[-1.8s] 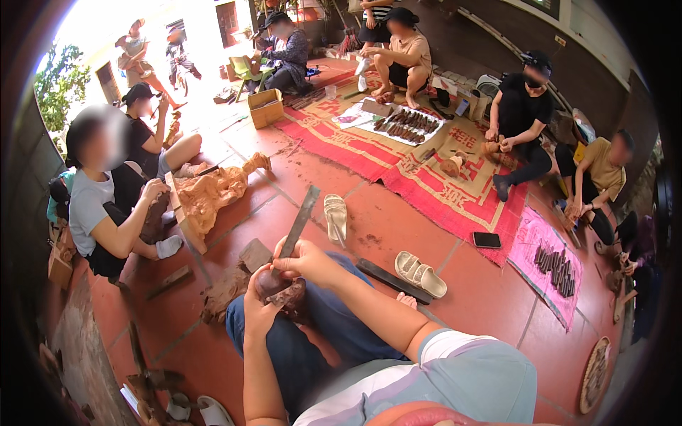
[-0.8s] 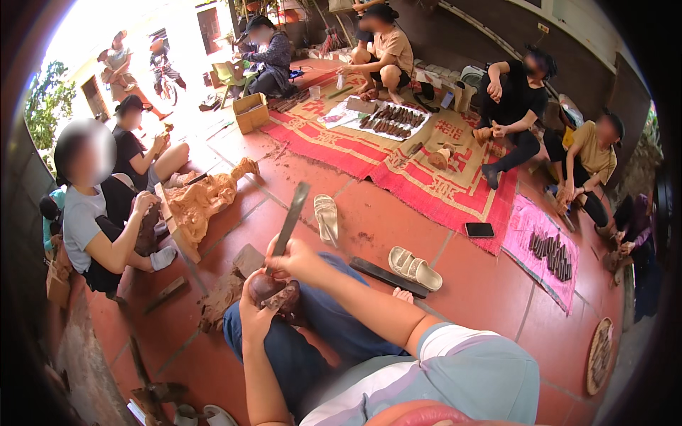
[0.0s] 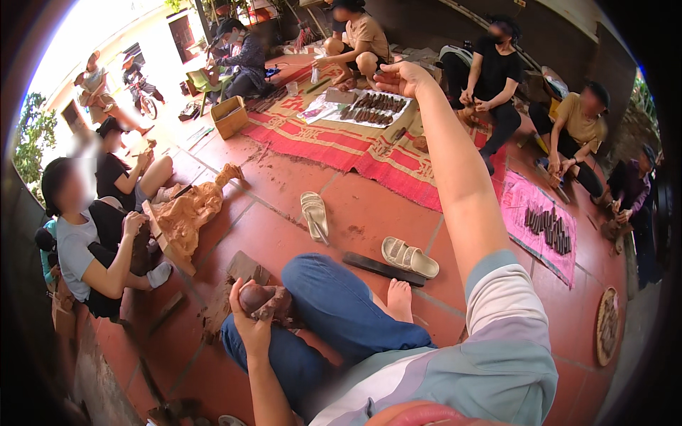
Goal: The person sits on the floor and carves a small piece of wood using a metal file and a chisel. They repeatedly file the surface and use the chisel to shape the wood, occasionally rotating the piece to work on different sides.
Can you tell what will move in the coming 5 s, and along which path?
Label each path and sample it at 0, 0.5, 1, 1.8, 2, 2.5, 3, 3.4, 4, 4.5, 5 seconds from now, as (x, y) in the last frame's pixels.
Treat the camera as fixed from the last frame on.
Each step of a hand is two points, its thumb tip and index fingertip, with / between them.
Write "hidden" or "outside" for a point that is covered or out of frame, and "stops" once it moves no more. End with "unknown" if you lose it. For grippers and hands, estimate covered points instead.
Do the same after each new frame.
long flat metal chisel blade: (276, 226) (280, 225) (276, 228) (270, 233) (270, 243) (270, 248) (267, 249) (271, 230) (271, 239) (276, 233) (278, 231)
left hand: (276, 302)/(238, 279) (277, 308)/(254, 284) (276, 304)/(250, 281) stops
right hand: (381, 67)/(398, 61) (256, 264)/(261, 260) (252, 276)/(256, 270) (250, 278)/(255, 272) (249, 285)/(254, 279) (249, 285)/(254, 280) (249, 285)/(254, 279) (248, 280)/(253, 274) (249, 285)/(256, 281) (250, 282)/(256, 277) (251, 279)/(257, 274)

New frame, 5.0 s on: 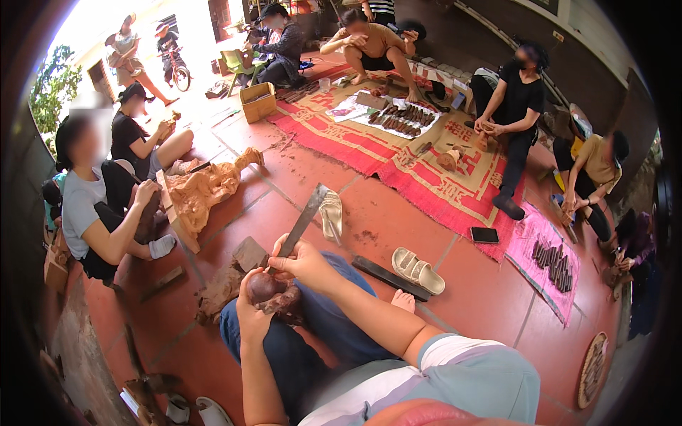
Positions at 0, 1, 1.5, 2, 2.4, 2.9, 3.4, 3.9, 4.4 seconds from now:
long flat metal chisel blade: (300, 224) (305, 239) (295, 229) (312, 223) (300, 235) (265, 219) (254, 222) (242, 226) (246, 213)
left hand: (285, 297)/(260, 269) (288, 297)/(261, 264) (285, 299)/(260, 265) (287, 294)/(257, 269) (272, 306)/(266, 271) (239, 291)/(247, 263) (239, 289)/(252, 273) (236, 288)/(248, 272) (241, 291)/(247, 273)
right hand: (264, 267)/(271, 263) (272, 263)/(278, 259) (267, 265)/(270, 262) (287, 243)/(290, 243) (273, 280)/(274, 272) (258, 267)/(259, 263) (253, 275)/(255, 267) (247, 276)/(246, 269) (247, 264)/(248, 260)

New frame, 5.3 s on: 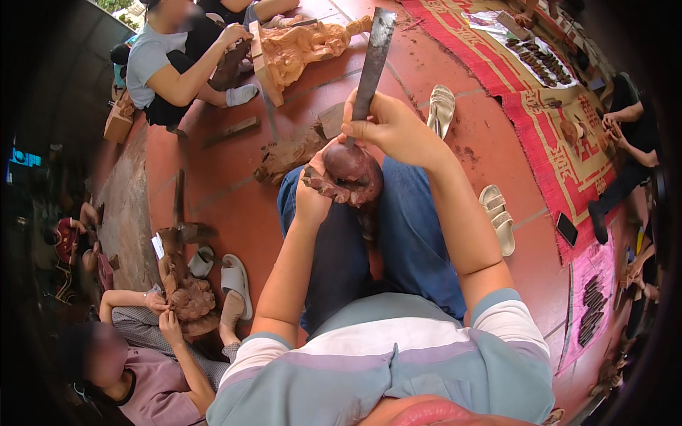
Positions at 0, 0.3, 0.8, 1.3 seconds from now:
long flat metal chisel blade: (369, 77) (380, 76) (426, 97) (464, 155)
left hand: (317, 156)/(338, 140) (321, 159)/(340, 140) (324, 153)/(342, 136) (284, 184)/(308, 144)
right hand: (345, 137)/(346, 127) (349, 126)/(352, 122) (378, 117)/(382, 118) (455, 151)/(444, 158)

